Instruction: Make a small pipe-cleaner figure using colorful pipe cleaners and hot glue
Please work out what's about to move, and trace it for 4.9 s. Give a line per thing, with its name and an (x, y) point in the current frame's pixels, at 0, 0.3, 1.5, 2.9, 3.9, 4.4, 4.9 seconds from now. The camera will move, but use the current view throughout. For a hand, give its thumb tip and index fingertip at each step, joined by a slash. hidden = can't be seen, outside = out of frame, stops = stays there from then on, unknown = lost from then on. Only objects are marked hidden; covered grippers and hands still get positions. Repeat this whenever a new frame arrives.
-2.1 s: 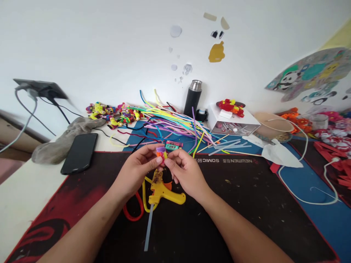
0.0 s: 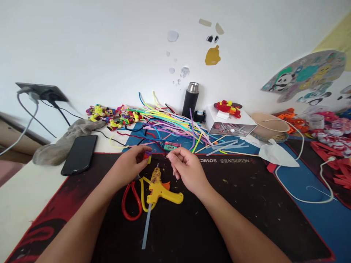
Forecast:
long purple pipe cleaner: hidden hidden hidden (162, 131) (147, 142) (136, 176) (132, 180)
left hand: (150, 158)/(152, 151) (149, 160)/(152, 152) (150, 159)/(150, 156) (143, 144)/(146, 147) (142, 142)/(148, 138) (131, 136)/(139, 138) (132, 136)/(140, 138)
right hand: (167, 153)/(169, 160) (168, 153)/(170, 159) (169, 152)/(171, 158) (172, 134)/(173, 133) (157, 152)/(161, 157) (154, 181)/(157, 183) (161, 206)/(163, 189)

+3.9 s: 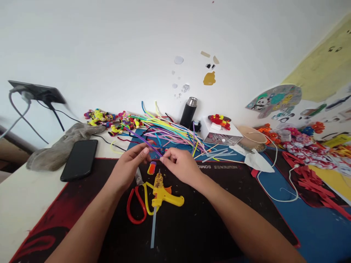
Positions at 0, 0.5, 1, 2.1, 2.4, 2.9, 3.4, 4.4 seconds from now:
yellow hot glue gun: (162, 194) (162, 194) (162, 193) (184, 150) (186, 154) (184, 156) stops
long purple pipe cleaner: (153, 149) (144, 180) (140, 184) (140, 189) (145, 193) (156, 192) stops
left hand: (152, 149)/(154, 145) (142, 143)/(146, 145) (142, 143)/(146, 145) (155, 150)/(155, 153) (159, 156)/(160, 158) (164, 159)/(163, 162) stops
right hand: (162, 159)/(165, 162) (160, 185)/(163, 187) (164, 209)/(165, 193) (182, 147)/(175, 155) (183, 151)/(177, 161) (181, 153)/(175, 164) (180, 154)/(176, 166) (179, 154)/(177, 168)

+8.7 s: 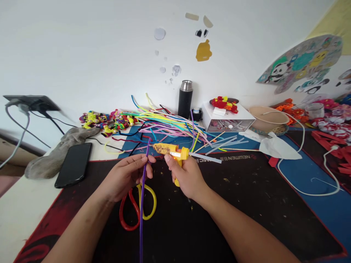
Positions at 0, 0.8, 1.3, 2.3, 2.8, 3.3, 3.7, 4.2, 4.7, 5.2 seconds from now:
right hand: (165, 154)/(170, 169) (167, 152)/(173, 168) (168, 151)/(174, 168) (169, 150)/(174, 168) (169, 150)/(169, 163) (169, 150)/(169, 164) (169, 151)/(168, 163) (168, 151)/(168, 164) (171, 150)/(170, 163) (168, 152)/(167, 162)

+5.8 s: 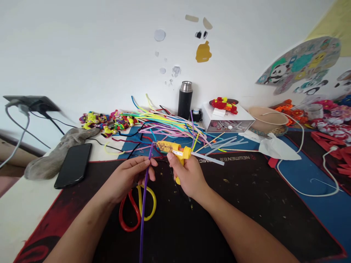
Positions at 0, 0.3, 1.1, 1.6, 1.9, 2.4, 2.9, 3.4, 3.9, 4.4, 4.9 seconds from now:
long purple pipe cleaner: (144, 199) (144, 199) (144, 199) (144, 199) (144, 199) (144, 199) (144, 199) (144, 200) (144, 199) (144, 199) (134, 195)
left hand: (155, 160)/(158, 165) (155, 160)/(157, 165) (155, 160)/(157, 165) (154, 159)/(157, 165) (153, 159)/(155, 164) (152, 158)/(155, 164) (152, 158)/(153, 164) (154, 159)/(156, 166) (154, 159)/(157, 166) (154, 160)/(157, 166) (142, 156)/(146, 160)

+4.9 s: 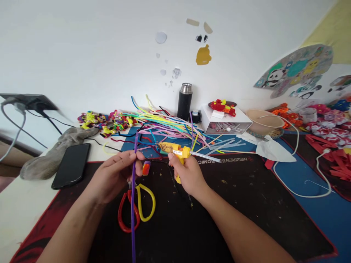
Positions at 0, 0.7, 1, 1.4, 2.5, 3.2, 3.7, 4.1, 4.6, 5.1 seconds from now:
small purple, yellow and orange pipe-cleaner figure: (146, 168) (146, 168) (146, 168) (146, 168) (146, 168) (143, 157) (139, 156) (143, 158) (139, 149) (138, 148)
yellow hot glue gun: (177, 153) (163, 186) (173, 191) (164, 204) stops
long purple pipe cleaner: (133, 195) (131, 193) (135, 196) (139, 201) (168, 187) (177, 180) (175, 179) (173, 179) (173, 185) (175, 184)
left hand: (142, 157)/(145, 161) (128, 147)/(134, 149) (135, 149)/(142, 151) (142, 154)/(149, 158) (136, 149)/(141, 147) (150, 158)/(150, 151) (145, 156)/(141, 148) (147, 158)/(146, 149) (141, 153)/(137, 146) (134, 149)/(136, 143)
right hand: (168, 152)/(171, 167) (161, 190)/(164, 188) (174, 198)/(176, 195) (166, 193)/(165, 191) (149, 155)/(155, 164) (157, 151)/(160, 158) (157, 153)/(158, 158) (156, 153)/(156, 159) (150, 157)/(153, 164) (151, 159)/(152, 165)

